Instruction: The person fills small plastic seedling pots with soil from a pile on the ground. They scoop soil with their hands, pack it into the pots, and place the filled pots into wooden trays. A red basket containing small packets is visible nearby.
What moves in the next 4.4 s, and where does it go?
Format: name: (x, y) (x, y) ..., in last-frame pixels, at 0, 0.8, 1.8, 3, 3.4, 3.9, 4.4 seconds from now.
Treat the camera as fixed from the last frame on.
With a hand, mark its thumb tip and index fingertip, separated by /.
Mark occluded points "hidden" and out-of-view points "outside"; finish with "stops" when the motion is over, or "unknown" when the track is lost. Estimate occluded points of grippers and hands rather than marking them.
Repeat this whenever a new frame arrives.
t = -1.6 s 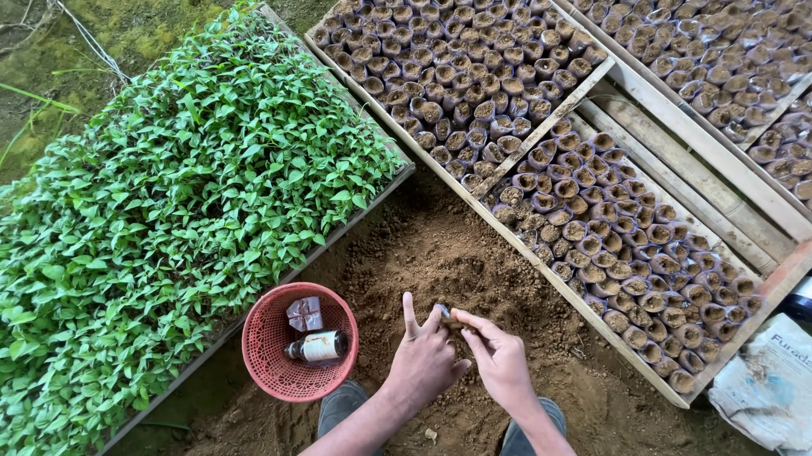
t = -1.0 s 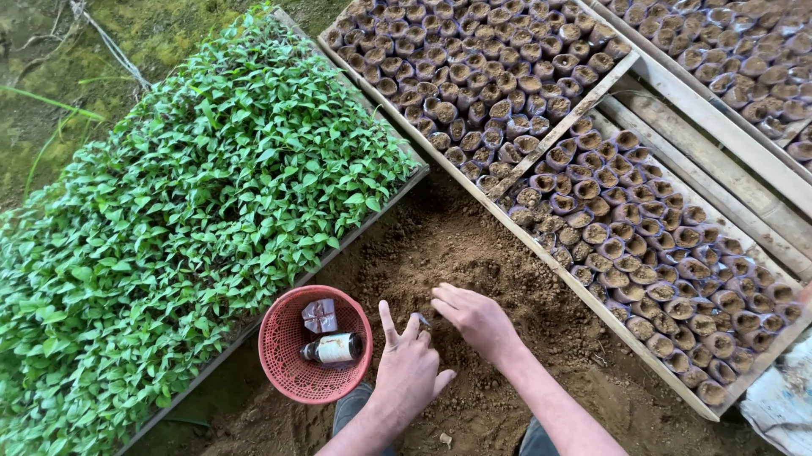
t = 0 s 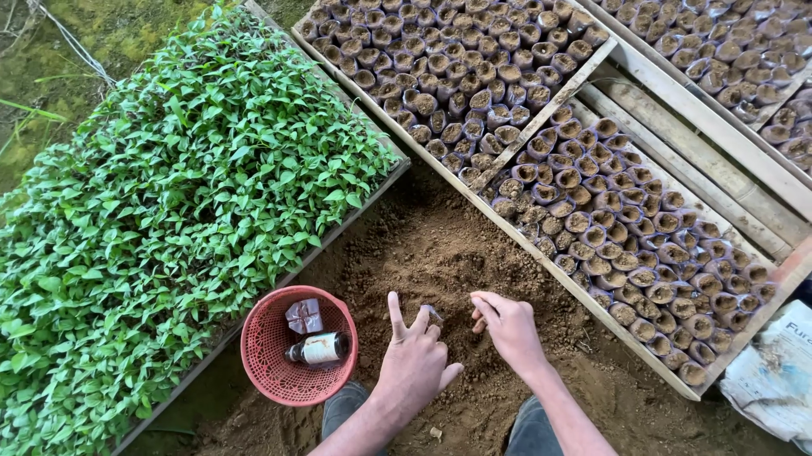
small purple plastic seedling pot: (431, 315) (436, 311) (433, 308) (430, 304) (434, 307) (439, 327) (420, 328)
left hand: (464, 371)/(423, 361) (463, 366)/(429, 354) (463, 362)/(429, 341) (455, 356)/(447, 323) (430, 334)/(432, 318) (428, 300)/(450, 325) (410, 294)/(428, 324)
right hand: (476, 306)/(470, 294) (457, 312)/(451, 295) (469, 312)/(456, 301) (461, 333)/(439, 306) (442, 319)/(441, 312) (442, 346)/(444, 336) (476, 301)/(445, 275)

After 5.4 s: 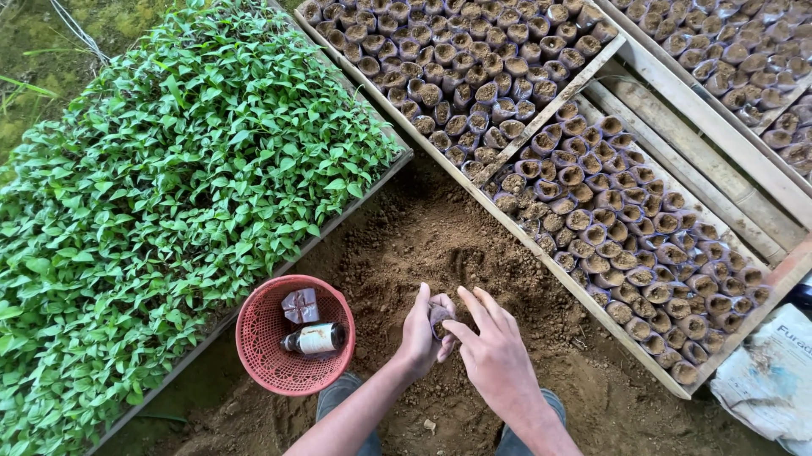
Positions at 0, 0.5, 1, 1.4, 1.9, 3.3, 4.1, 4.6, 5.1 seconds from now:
small purple plastic seedling pot: (440, 323) (442, 330) (444, 344) (415, 321) (425, 312) (411, 306) (440, 318) (447, 320) (448, 316)
left hand: (426, 282)/(454, 317) (437, 292)/(457, 328) (449, 313)/(457, 341) (411, 294)/(429, 313) (418, 287)/(438, 304) (405, 278)/(422, 299) (438, 295)/(452, 307) (447, 296)/(456, 314) (437, 287)/(460, 310)
right hand: (466, 340)/(448, 323) (452, 335)/(446, 313) (452, 336)/(450, 332) (448, 316)/(430, 292) (454, 317)/(452, 297) (454, 313)/(445, 298) (443, 349)/(447, 313) (449, 340)/(450, 333) (450, 334)/(453, 326)

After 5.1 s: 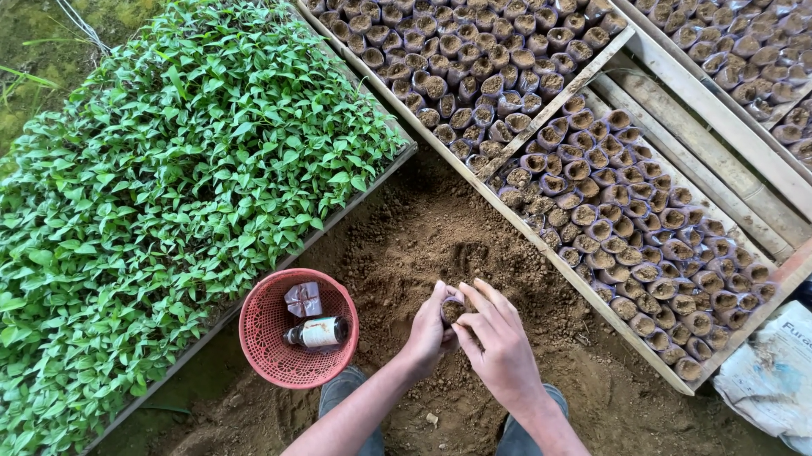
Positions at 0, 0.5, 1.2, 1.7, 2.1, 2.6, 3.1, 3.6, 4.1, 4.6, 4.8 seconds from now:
small purple plastic seedling pot: (452, 312) (455, 313) (459, 318) (452, 318) (451, 317) (442, 318) (421, 307) (440, 310) (450, 317) (437, 316) (416, 313)
left hand: (441, 283)/(464, 305) (446, 283)/(466, 309) (453, 287)/(481, 311) (451, 289)/(464, 312) (449, 290)/(461, 310) (444, 292)/(457, 310) (419, 281)/(432, 300) (434, 282)/(450, 308) (450, 296)/(462, 310) (433, 294)/(450, 304) (410, 293)/(429, 308)
right hand: (454, 330)/(457, 321) (457, 329)/(460, 320) (451, 340)/(461, 338) (447, 341)/(452, 309) (451, 343)/(454, 311) (451, 344)/(456, 305) (466, 306)/(451, 291) (473, 318)/(465, 295) (450, 349)/(454, 311) (455, 341)/(457, 306) (456, 319)/(447, 290)

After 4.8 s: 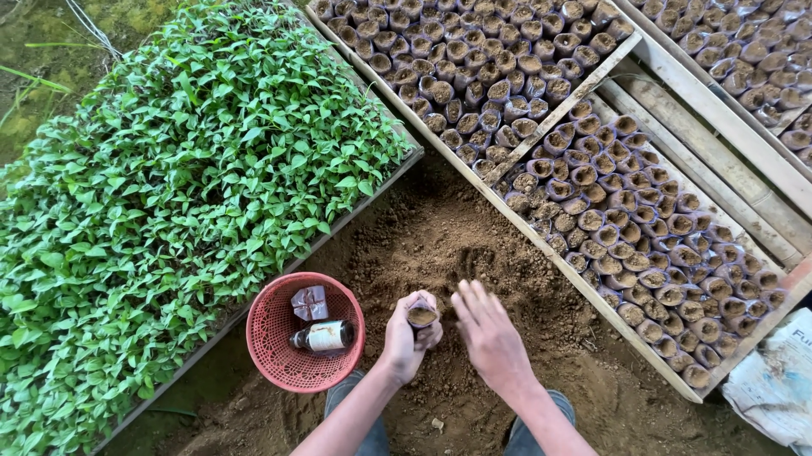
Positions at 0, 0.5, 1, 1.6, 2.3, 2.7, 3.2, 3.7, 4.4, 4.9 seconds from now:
small purple plastic seedling pot: (421, 317) (430, 311) (461, 319) (458, 322) (456, 322) (456, 323) (423, 300) (434, 307) (454, 316) (446, 315)
left hand: (415, 296)/(434, 312) (426, 296)/(441, 309) (453, 297)/(473, 311) (459, 303)/(471, 317) (458, 305)/(468, 316) (456, 304)/(467, 320) (413, 280)/(436, 293) (426, 289)/(444, 300) (451, 299)/(464, 310) (443, 296)/(456, 307)
right hand: (460, 323)/(452, 294) (494, 297)/(483, 286) (480, 340)/(479, 306) (464, 344)/(467, 322) (456, 349)/(454, 318) (453, 354)/(457, 316) (475, 315)/(451, 290) (483, 303)/(477, 285) (455, 351)/(453, 317) (441, 351)/(438, 312)

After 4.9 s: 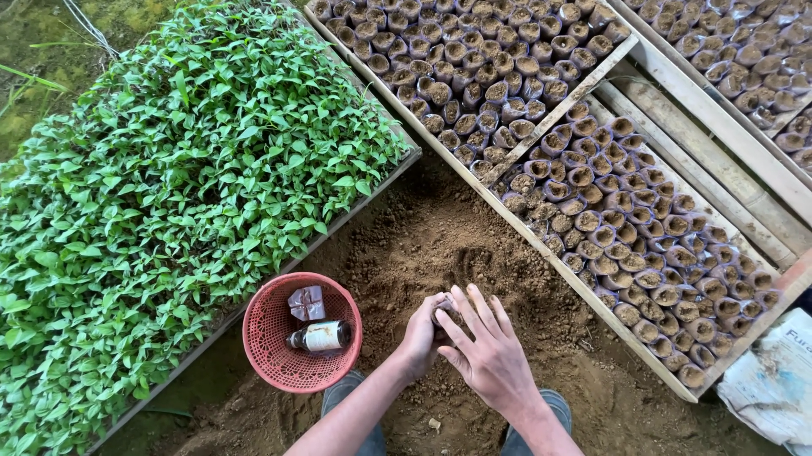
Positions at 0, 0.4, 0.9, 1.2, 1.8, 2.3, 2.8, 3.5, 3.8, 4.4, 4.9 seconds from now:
small purple plastic seedling pot: (444, 314) (412, 297) (428, 302) (444, 310) (441, 305) (446, 310) (448, 314) (441, 319) stops
left hand: (441, 296)/(454, 307) (405, 276)/(421, 296) (417, 284)/(438, 294) (437, 288)/(454, 300) (433, 285)/(450, 300) (446, 293)/(459, 303) (448, 293)/(461, 310) (442, 297)/(457, 314) (444, 297)/(457, 315) (445, 303)/(455, 315) (441, 304)/(452, 313)
right hand: (440, 350)/(437, 311) (445, 337)/(448, 298) (474, 308)/(473, 288) (462, 316)/(460, 295) (460, 317)/(456, 297) (444, 337)/(446, 306) (447, 338)/(444, 311) (458, 339)/(452, 322) (457, 339)/(450, 322) (447, 349)/(443, 317) (481, 335)/(477, 317)

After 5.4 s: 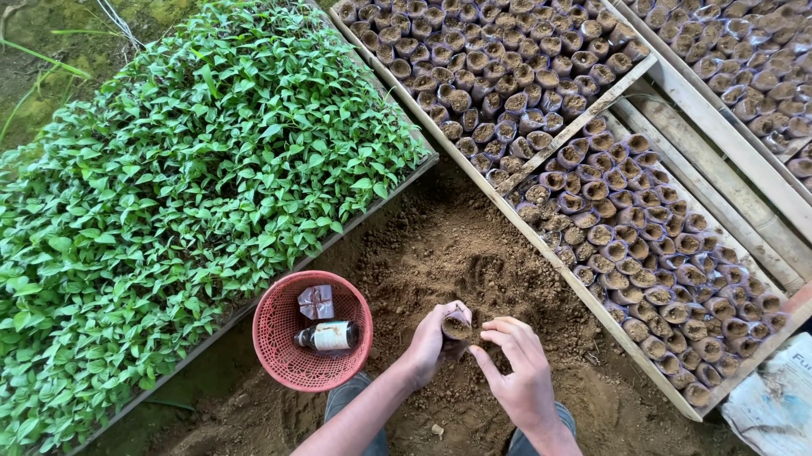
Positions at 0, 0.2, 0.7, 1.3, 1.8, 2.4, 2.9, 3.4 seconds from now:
right hand: (471, 351)/(481, 333) (469, 348)/(475, 335) (476, 348)/(474, 334) (470, 354)/(479, 315) (461, 362)/(468, 317) (451, 359)/(454, 321) (452, 360)/(456, 325) (458, 357)/(463, 326)

